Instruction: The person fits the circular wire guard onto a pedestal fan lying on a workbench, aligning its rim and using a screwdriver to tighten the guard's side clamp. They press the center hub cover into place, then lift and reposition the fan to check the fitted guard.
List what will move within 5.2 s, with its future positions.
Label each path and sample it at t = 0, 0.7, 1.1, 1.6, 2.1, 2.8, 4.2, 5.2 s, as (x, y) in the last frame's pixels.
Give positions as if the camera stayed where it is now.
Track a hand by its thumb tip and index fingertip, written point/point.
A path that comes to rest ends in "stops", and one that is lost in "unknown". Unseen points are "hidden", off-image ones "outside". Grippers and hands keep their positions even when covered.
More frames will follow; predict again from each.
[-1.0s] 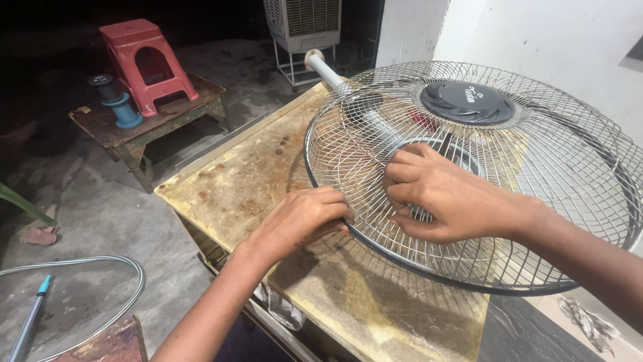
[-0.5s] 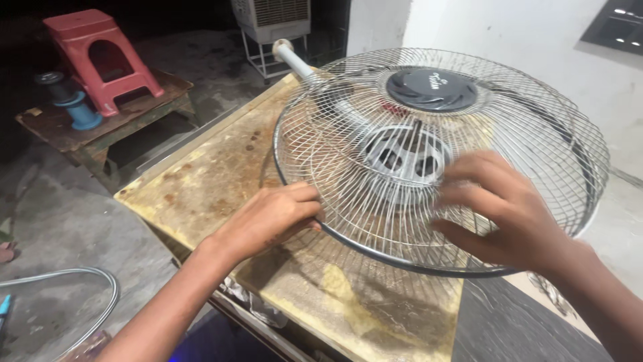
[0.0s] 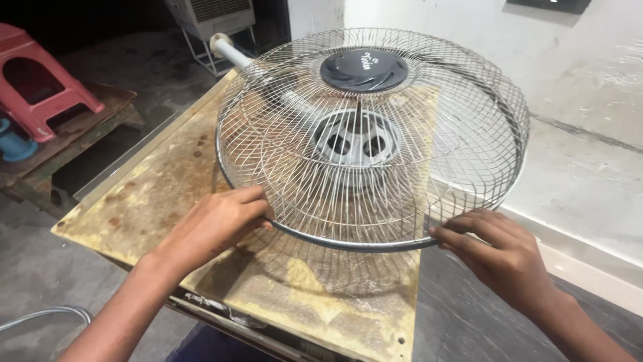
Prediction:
round wire fan guard with black hub: (368, 131) (384, 130) (408, 129) (405, 126) (380, 118) (442, 87) (440, 80) (445, 80)
left hand: (263, 225)/(266, 213) (267, 238)/(266, 213) (395, 271)/(407, 239) (393, 266)/(395, 241) (381, 250)/(375, 228) (409, 214)/(401, 201) (416, 204)/(411, 191) (425, 202)/(415, 190)
right hand: (444, 249)/(439, 235) (449, 237)/(434, 232) (452, 238)/(439, 230) (468, 261)/(443, 244) (571, 177)/(566, 173) (501, 111)/(497, 114) (492, 111)/(481, 110) (489, 116)/(486, 108)

